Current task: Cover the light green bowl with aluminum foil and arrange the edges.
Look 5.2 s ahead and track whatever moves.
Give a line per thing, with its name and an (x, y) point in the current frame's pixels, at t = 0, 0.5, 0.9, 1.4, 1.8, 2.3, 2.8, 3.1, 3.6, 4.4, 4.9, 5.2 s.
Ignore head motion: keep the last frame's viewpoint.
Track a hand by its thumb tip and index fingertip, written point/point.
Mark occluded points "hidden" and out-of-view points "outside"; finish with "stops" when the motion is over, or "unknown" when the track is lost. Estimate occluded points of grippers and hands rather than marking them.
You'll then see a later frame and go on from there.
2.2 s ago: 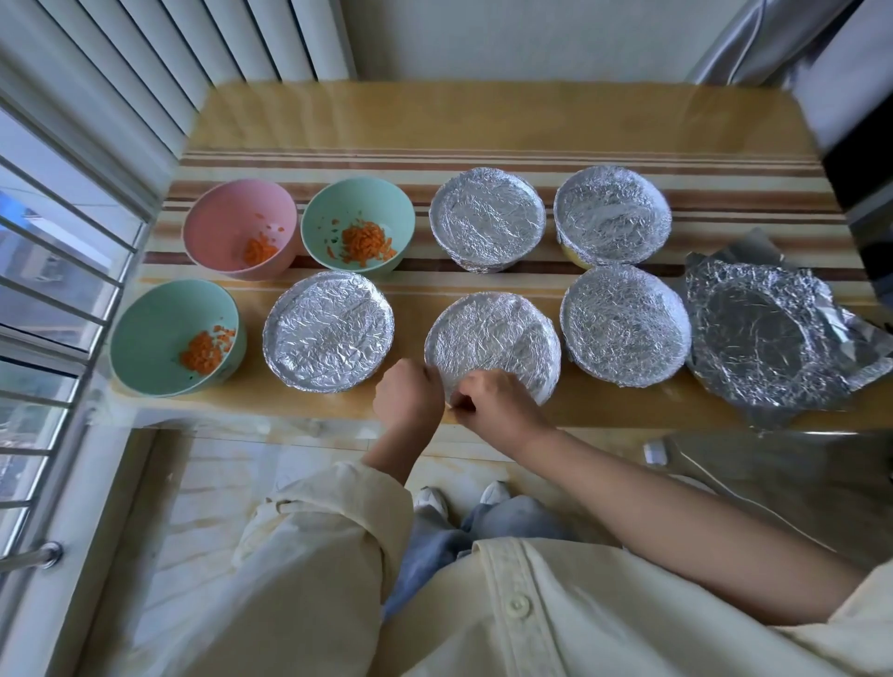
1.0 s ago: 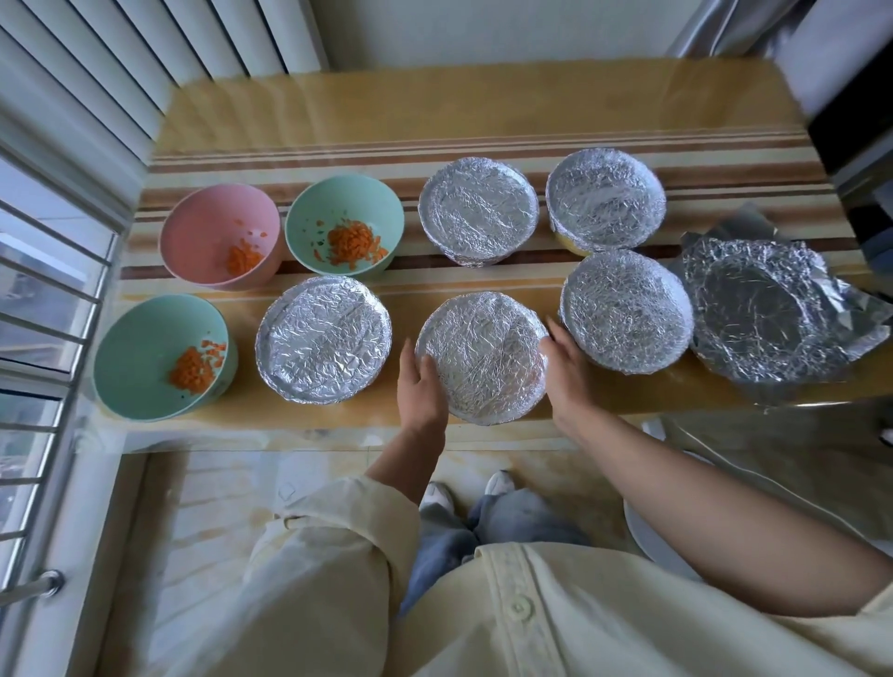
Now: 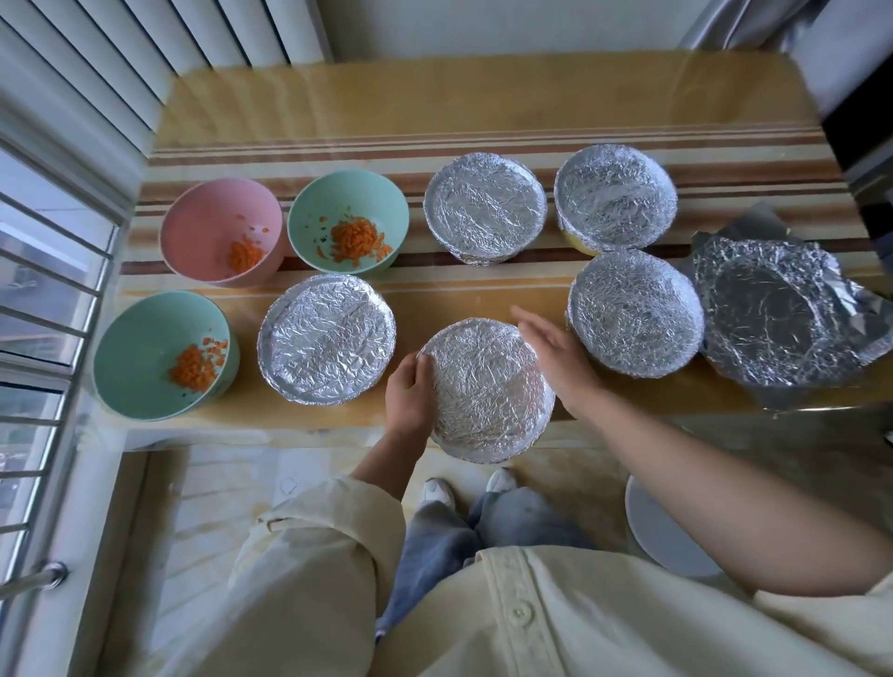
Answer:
foil-covered bowl: (486, 389) (485, 397) (484, 401) (465, 364) (481, 361) (483, 359) (483, 354) (489, 343) (494, 329) stops
foil-covered bowl: (636, 313) (636, 313) (636, 313) (636, 313) (636, 313) (636, 313) (636, 313) (637, 311) (629, 312) (617, 319) stops
left hand: (424, 356)/(432, 378) (426, 355)/(429, 379) (428, 354)/(428, 378) (400, 379)/(418, 380) (415, 363)/(401, 351) (412, 361)/(416, 344) (414, 361)/(417, 347) (421, 354)/(426, 339) (425, 340)/(428, 326) (392, 389)/(408, 391) (182, 392)/(204, 409) (176, 409)/(164, 398)
right hand: (520, 326)/(509, 308) (502, 329)/(486, 317) (489, 331)/(469, 330) (535, 345)/(538, 339) (548, 359)/(551, 365) (545, 351)/(544, 339) (553, 330)/(553, 349) (583, 354)/(591, 339) (577, 348)/(579, 341) (503, 326)/(501, 331) (326, 325)/(318, 309) (329, 326)/(321, 312)

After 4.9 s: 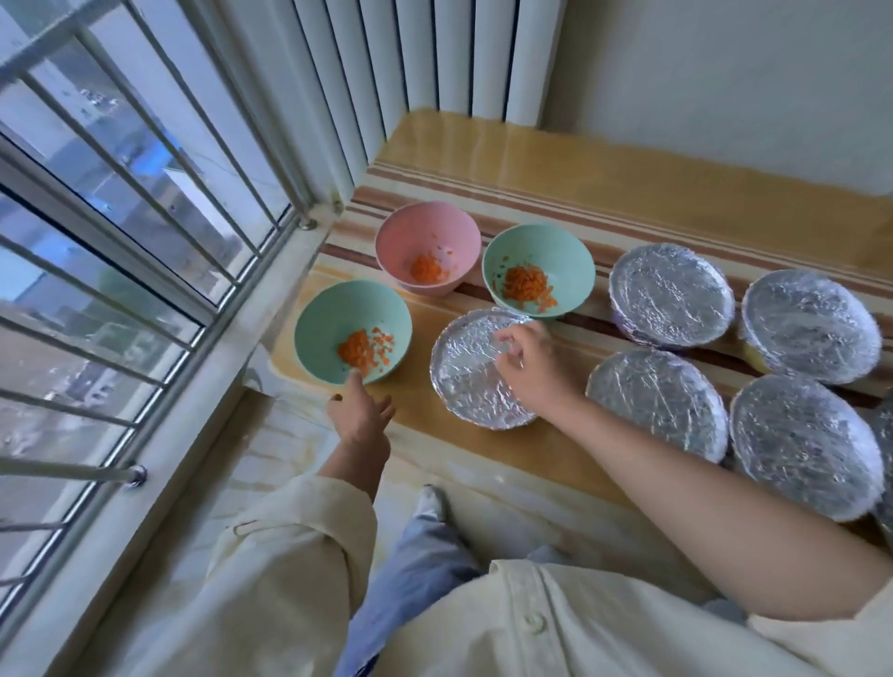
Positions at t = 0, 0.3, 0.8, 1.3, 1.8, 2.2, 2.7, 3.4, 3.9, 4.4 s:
foil-covered bowl: (659, 402) (659, 402) (659, 402) (659, 402) (659, 402) (659, 402) (659, 402) (655, 413) (651, 413) (589, 404)
foil-covered bowl: (483, 368) (483, 368) (483, 368) (483, 368) (487, 370) (402, 345) (388, 336) stops
light green bowl with diced carrot: (353, 332) (361, 331) (355, 321) (562, 331) (560, 337) (462, 323) (513, 329) (879, 439) (870, 420) (792, 406)
left hand: (360, 369)/(362, 389) (345, 381)/(333, 368) (330, 376)/(322, 357) (439, 381)/(428, 378) (449, 394)/(449, 373) (365, 358)/(374, 344) (370, 332)/(371, 296) (602, 417)/(578, 386) (590, 399)/(605, 391) (532, 394)/(549, 389)
right hand: (502, 355)/(497, 338) (498, 355)/(493, 340) (448, 333)/(457, 320) (597, 384)/(575, 372) (590, 390)/(576, 373) (492, 363)/(480, 351) (529, 382)/(519, 371) (890, 501)/(877, 489) (890, 471)/(878, 456) (822, 453)/(811, 440)

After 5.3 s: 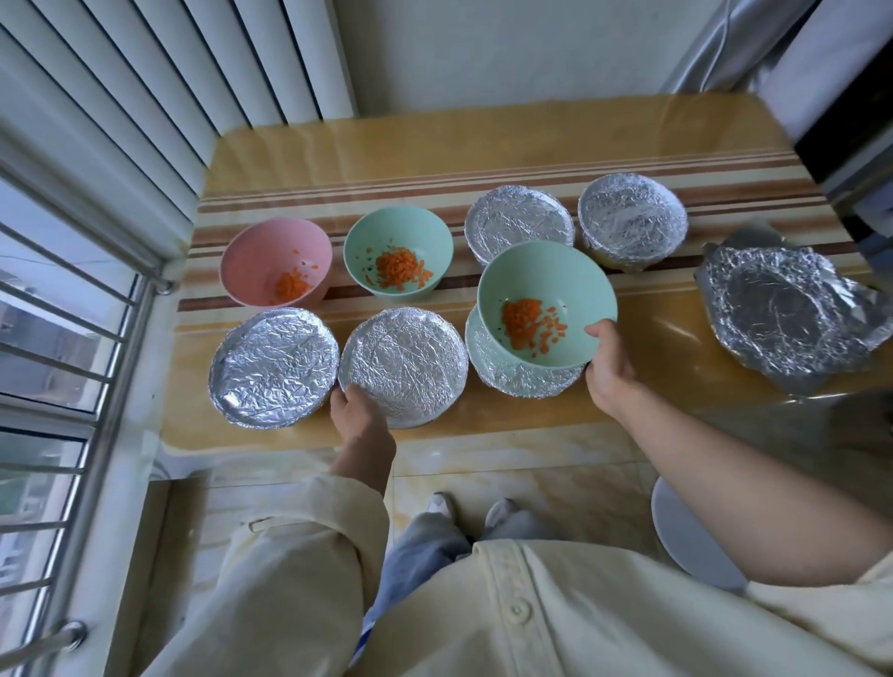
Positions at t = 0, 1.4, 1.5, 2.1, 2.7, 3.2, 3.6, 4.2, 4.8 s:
light green bowl with diced carrot: (547, 304) (684, 307) (700, 313) (675, 313) (681, 317) (717, 311) (717, 311) (717, 311) hidden
crinkled aluminum foil sheet: (784, 309) (784, 309) (784, 309) (784, 309) (776, 303) (778, 303) (794, 292) (774, 278) (681, 300)
left hand: (352, 392)/(361, 382) (629, 332)/(605, 332) (654, 342)/(629, 336) (628, 346)/(618, 331) (641, 360)/(622, 346) (673, 335)/(650, 312) (796, 326)/(787, 349) (769, 300)/(775, 307) (645, 298)/(633, 325)
right hand: (581, 329)/(571, 330) (720, 314)/(711, 318) (727, 320)/(718, 325) (712, 341)/(698, 345) (734, 369)/(723, 361) (762, 368)/(767, 362) (806, 334)/(812, 337) (856, 284)/(866, 279) (758, 304)/(779, 313)

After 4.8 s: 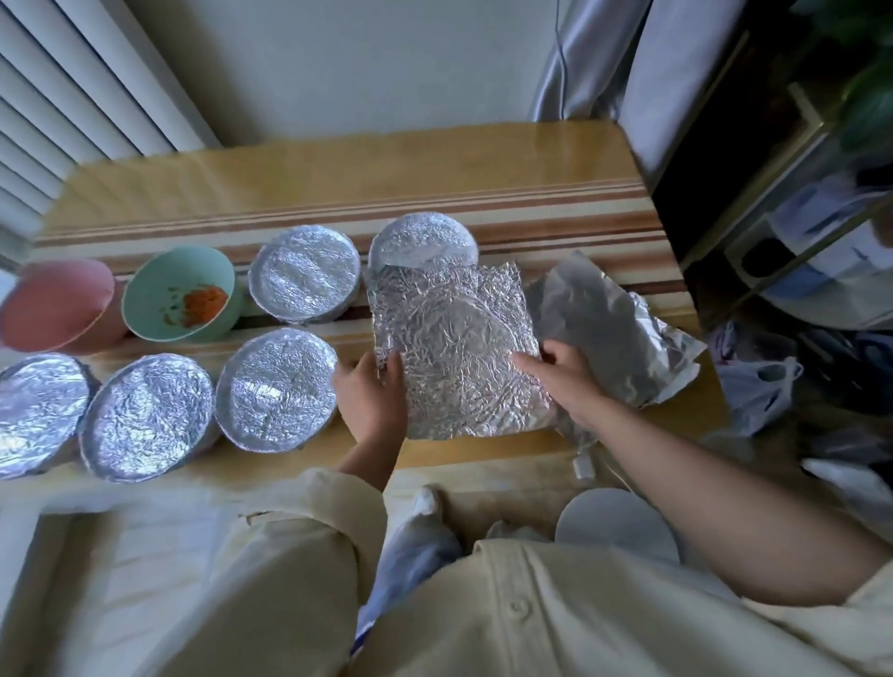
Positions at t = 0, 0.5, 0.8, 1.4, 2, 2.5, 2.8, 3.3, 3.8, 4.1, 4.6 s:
crinkled aluminum foil sheet: (458, 348) (460, 375) (461, 386) (457, 388) (459, 384) (464, 386) (463, 383) (469, 377) (470, 392) (471, 380) (468, 385)
left hand: (389, 350)/(384, 377) (393, 385)/(389, 415) (398, 387)/(392, 411) (382, 385)/(387, 405) (384, 379)/(385, 402) (403, 377)/(388, 396) (384, 374)/(384, 393) (394, 381)/(388, 419) (385, 395)/(373, 405) (461, 396)/(445, 356) (468, 385)/(452, 347)
right hand: (511, 357)/(529, 367) (512, 373)/(516, 375) (514, 378)/(533, 389) (530, 365)/(538, 397) (539, 369)/(545, 401) (525, 347)/(539, 381) (529, 346)/(540, 377) (543, 344)/(545, 375) (538, 349)/(547, 381) (538, 339)/(546, 369) (476, 371)/(478, 330)

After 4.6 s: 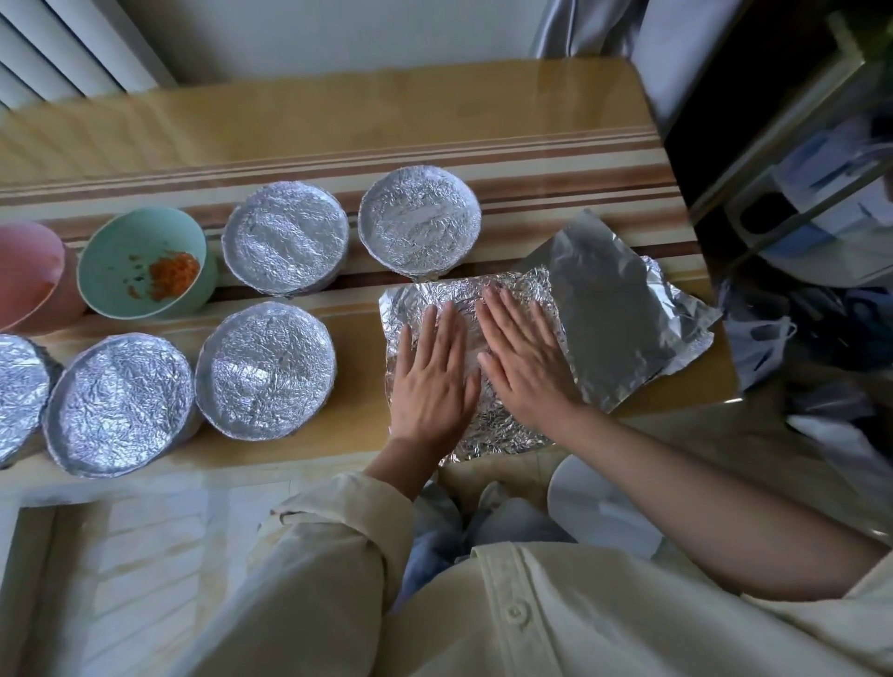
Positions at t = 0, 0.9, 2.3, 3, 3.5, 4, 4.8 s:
crinkled aluminum foil sheet: (474, 363) (468, 364) (450, 373) (460, 366) stops
left hand: (474, 363)/(455, 321) (447, 350)/(426, 315) (388, 360)/(352, 359) (437, 351)/(408, 321) (407, 350)/(401, 330) (414, 381)/(396, 377) (439, 324)/(439, 298)
right hand: (483, 348)/(484, 302) (498, 340)/(503, 301) (475, 360)/(481, 309) (473, 338)/(482, 295) (491, 322)/(496, 296) (471, 322)/(471, 281) (503, 356)/(516, 323)

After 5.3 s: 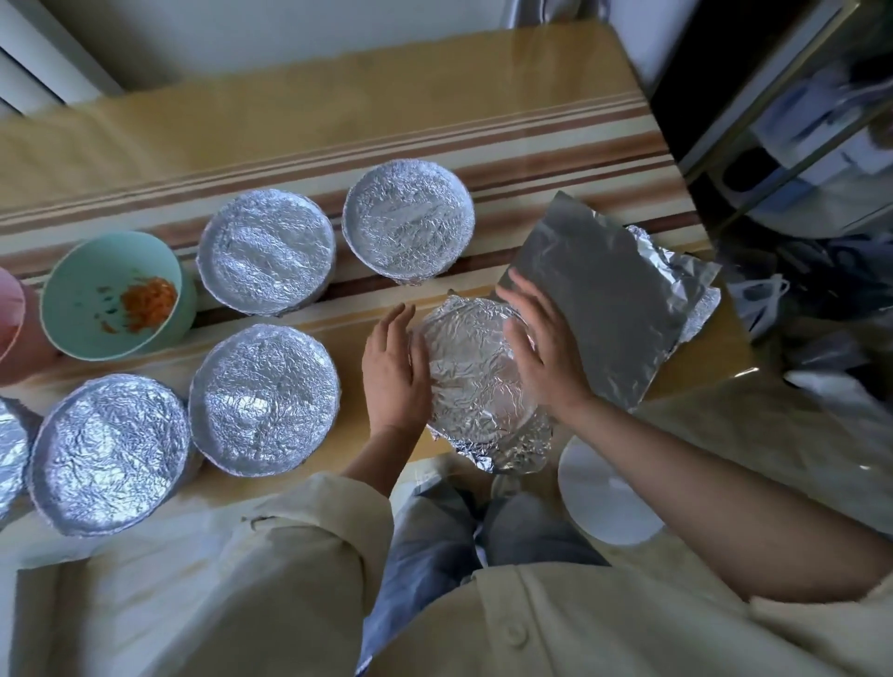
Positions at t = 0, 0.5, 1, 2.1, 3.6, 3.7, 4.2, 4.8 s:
crinkled aluminum foil sheet: (477, 375) (479, 380) (474, 378) (474, 368) (472, 359) stops
left hand: (415, 333)/(411, 312) (422, 332)/(422, 314) (402, 366)/(386, 355) (409, 353)/(394, 331) (415, 399)/(419, 418) (431, 400)/(439, 426) (448, 416)/(462, 430) (410, 395)/(427, 424)
right hand: (508, 315)/(498, 292) (457, 313)/(447, 294) (501, 301)/(492, 281) (526, 320)/(527, 295) (483, 427)/(481, 423) (482, 425)/(481, 423) stops

